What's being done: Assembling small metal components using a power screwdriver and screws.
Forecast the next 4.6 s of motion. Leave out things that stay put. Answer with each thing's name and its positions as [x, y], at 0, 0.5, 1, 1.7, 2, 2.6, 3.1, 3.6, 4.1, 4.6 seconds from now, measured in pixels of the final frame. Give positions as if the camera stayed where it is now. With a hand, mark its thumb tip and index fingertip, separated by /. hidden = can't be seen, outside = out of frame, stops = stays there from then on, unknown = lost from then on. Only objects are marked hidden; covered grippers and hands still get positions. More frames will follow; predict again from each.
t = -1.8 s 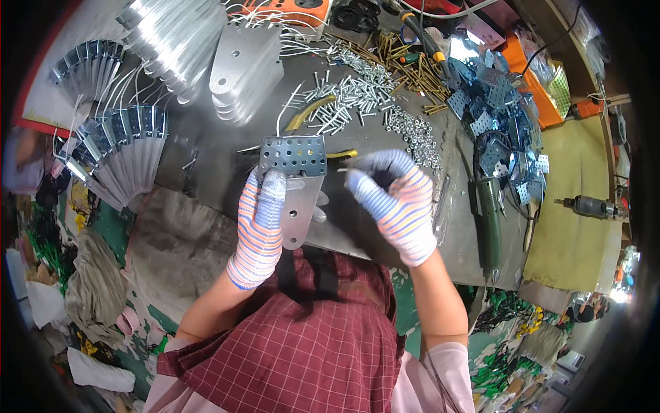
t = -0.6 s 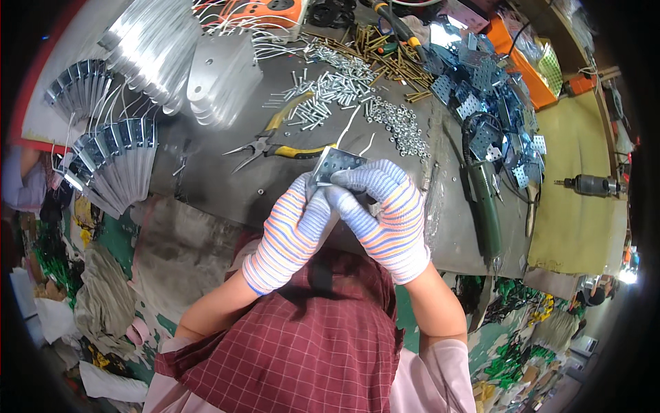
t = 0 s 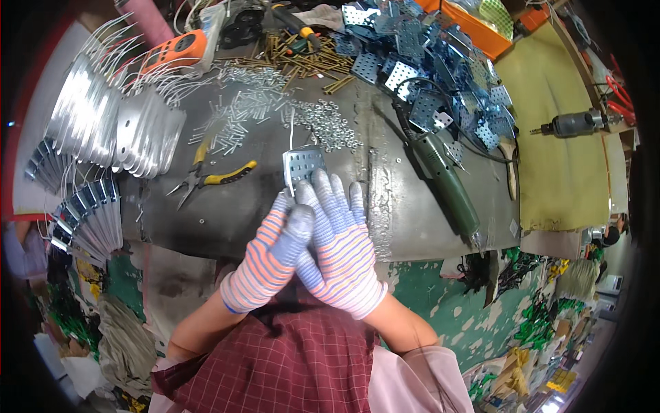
metal heating plate with perforated bracket and white wires: [305, 181] [458, 236] [431, 233] [352, 231] [347, 232] [359, 220] [356, 225] [352, 232] stops
blue perforated metal bracket: [365, 68] [383, 59] [331, 181] [339, 205] [336, 206] [352, 194] [355, 201] [351, 206] stops
green power screwdriver: [443, 181] [443, 181] [443, 181] [443, 181] [443, 181] [443, 181] [461, 163] [444, 246] [442, 240] [445, 240]
left hand: [307, 209]/[316, 183] [399, 68]/[387, 54] [317, 161]/[318, 151] [318, 201]/[307, 194] [318, 199]/[305, 193] [349, 225]/[342, 210] [348, 225]/[344, 214] [338, 228]/[338, 216] [343, 229]/[339, 218] [320, 197]/[324, 181]
right hand: [294, 247]/[306, 186] [439, 260]/[478, 234] [418, 262]/[452, 226] [349, 263]/[370, 203] [347, 263]/[363, 209] [343, 259]/[369, 215] [463, 187]/[477, 166] [493, 245]/[474, 232] [478, 241]/[466, 219] [479, 240]/[467, 212]

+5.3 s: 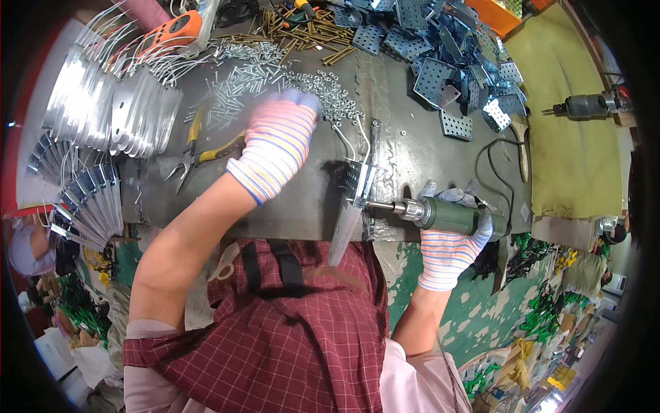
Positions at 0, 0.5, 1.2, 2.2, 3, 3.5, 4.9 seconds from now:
metal heating plate with perforated bracket and white wires: [353, 209] [353, 209] [352, 211] [335, 202] [359, 195] stops
blue perforated metal bracket: [354, 182] [354, 182] [354, 182] [330, 184] [351, 222] stops
green power screwdriver: [452, 217] [451, 215] [451, 216] [452, 219] [460, 226] stops
left hand: [308, 123]/[308, 111] [315, 188]/[322, 174] [333, 200]/[342, 192] [332, 230]/[315, 192] [314, 238]/[339, 233] [306, 125]/[305, 115] [345, 205]/[348, 200]
right hand: [492, 216]/[476, 200] [489, 214]/[476, 185] [490, 215]/[476, 201] [491, 224]/[477, 184] [500, 232]/[488, 208] [500, 229]/[486, 187] [498, 226]/[486, 209]

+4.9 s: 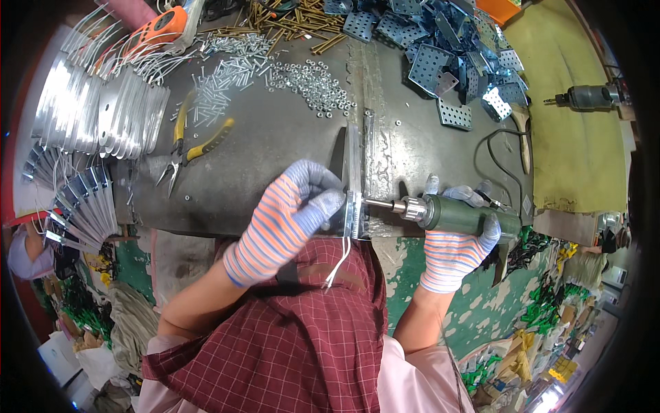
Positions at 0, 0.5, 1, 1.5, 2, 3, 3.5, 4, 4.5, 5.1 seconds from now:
metal heating plate with perforated bracket and white wires: [354, 189] [354, 189] [369, 183] [300, 183] [62, 256] [87, 256] [96, 257] [69, 204] hidden hidden
blue perforated metal bracket: [350, 216] [346, 216] [376, 183] [313, 170] hidden hidden hidden hidden hidden hidden
green power screwdriver: [460, 217] [469, 216] [511, 137] [496, 145] [491, 170] stops
fanned stack of assembled heating plates: [85, 206] [85, 206] [85, 206] [85, 206] [85, 206] [97, 214] [93, 215] [72, 178] [69, 142] [63, 145]
left hand: [335, 199]/[339, 193] [334, 199]/[334, 191] [326, 188]/[340, 173] [285, 241]/[235, 195] [71, 256]/[58, 262] [99, 282]/[108, 267] [97, 265]/[96, 240] [64, 214]/[72, 190] [57, 173]/[68, 158] [52, 182]/[62, 157]
right hand: [498, 219]/[486, 201] [504, 226]/[504, 180] [501, 161]/[530, 133] [495, 161]/[509, 140] [193, 271]/[169, 261] [117, 245]/[116, 202] [99, 249]/[112, 202] [78, 213]/[87, 171] [72, 182]/[82, 142] [77, 184]/[81, 144]

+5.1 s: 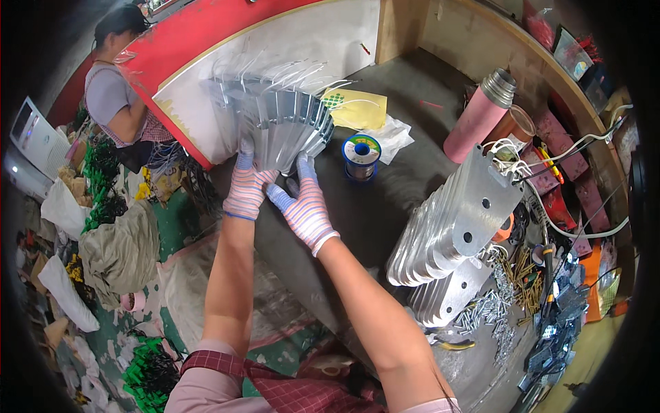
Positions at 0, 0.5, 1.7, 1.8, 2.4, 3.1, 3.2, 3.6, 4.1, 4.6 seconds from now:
blue spool of solder wire: [361, 158] [361, 158] [361, 158] [361, 158] [335, 152] hidden hidden hidden hidden hidden
metal heating plate with white wires: [461, 287] [461, 287] [461, 287] [461, 287] [461, 287] [461, 287] [461, 287] [493, 336] [491, 394] [480, 404]
left hand: [239, 141]/[265, 126] [239, 142]/[263, 132] [225, 153]/[253, 146] [222, 157]/[250, 147] [352, 159]/[337, 145] [434, 315]/[423, 290] [463, 310]/[450, 289] [472, 360]/[466, 333] [468, 401]/[477, 382] [467, 408]/[473, 383]
right hand: [268, 188]/[304, 153] [265, 190]/[297, 158] [272, 199]/[301, 167] [271, 205]/[297, 173] [400, 407]/[402, 392] outside/[434, 406] outside/[434, 412] outside [506, 398]/[505, 383] [490, 400]/[488, 389]

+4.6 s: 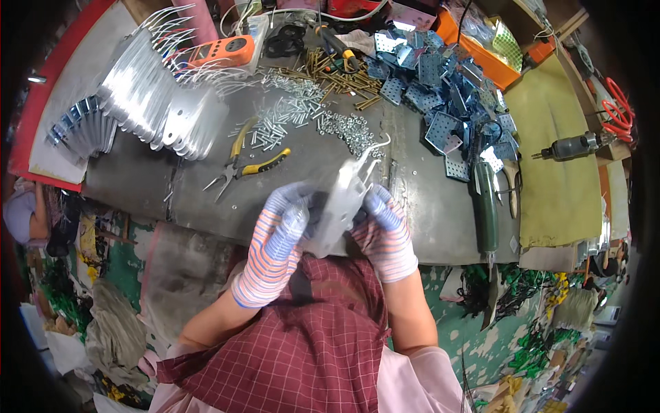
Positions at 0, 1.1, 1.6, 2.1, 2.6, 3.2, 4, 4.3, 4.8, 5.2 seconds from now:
metal heating plate with white wires: [340, 206] [293, 201] [294, 204] [294, 207] [301, 222] [280, 218] [255, 190] [258, 197] [250, 194] [283, 193]
blue perforated metal bracket: hidden hidden hidden [471, 141] [345, 205] [286, 184] [256, 171] [257, 169] [241, 159] [286, 163]
left hand: [302, 215]/[308, 187] [284, 200]/[309, 184] [283, 202]/[311, 184] [282, 203]/[304, 183] [296, 211]/[314, 195] [271, 195]/[292, 193] [244, 185]/[255, 171] [243, 184]/[260, 173] [225, 172]/[254, 167] [282, 187]/[290, 178]
right hand: [370, 199]/[357, 188] [426, 134]/[439, 108] [467, 117]/[473, 109] [479, 151]/[484, 139] [357, 200]/[366, 190] [306, 175]/[314, 160] [288, 180]/[293, 174] [284, 166]/[296, 167] [328, 126]/[333, 112] [296, 184]/[296, 169]

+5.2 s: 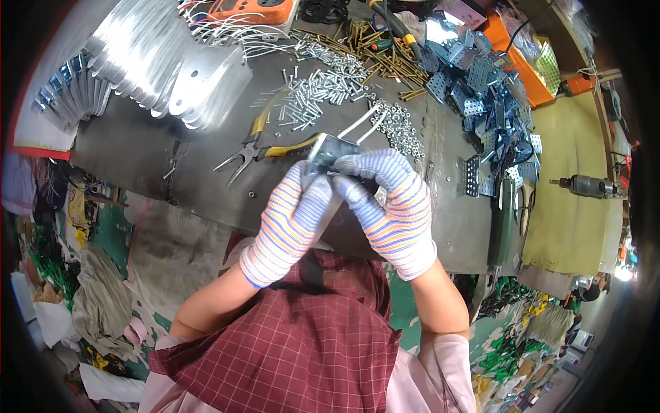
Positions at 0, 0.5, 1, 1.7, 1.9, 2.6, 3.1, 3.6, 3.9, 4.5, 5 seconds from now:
green power screwdriver: [502, 225] [502, 225] [502, 225] [502, 225] [502, 225] [502, 225] [502, 225] [502, 225] [502, 225] [508, 208] [477, 265]
metal heating plate with white wires: [326, 191] [344, 187] [385, 200] [498, 258] [489, 261] [481, 273] [410, 240] [404, 241] [419, 236] [413, 236] [406, 240]
blue perforated metal bracket: [332, 154] [354, 162] [395, 174] [513, 238] [507, 239] [497, 250] [420, 200] [413, 211] [426, 207] [425, 213] [419, 216]
blue perforated metal bracket: [472, 176] [472, 176] [472, 176] [472, 176] [469, 174] [458, 170] [396, 205] [404, 211] [416, 204] [421, 210] [415, 213]
left hand: [322, 181]/[330, 169] [345, 190]/[346, 176] [390, 197]/[396, 190] [479, 205]/[483, 177] [460, 177]/[457, 166] [439, 153]/[443, 146] [379, 192]/[371, 186] [391, 196]/[385, 189] [402, 218]/[394, 194] [412, 230]/[407, 220] [401, 232]/[403, 221]
right hand: [345, 184]/[348, 166] [351, 189]/[375, 185] [406, 196]/[415, 205] [480, 266]/[515, 252] [477, 271]/[511, 257] [469, 284]/[503, 267] [408, 261]/[431, 211] [396, 265]/[423, 218] [396, 258]/[431, 222] [498, 222]/[521, 208] [504, 270]/[495, 247]

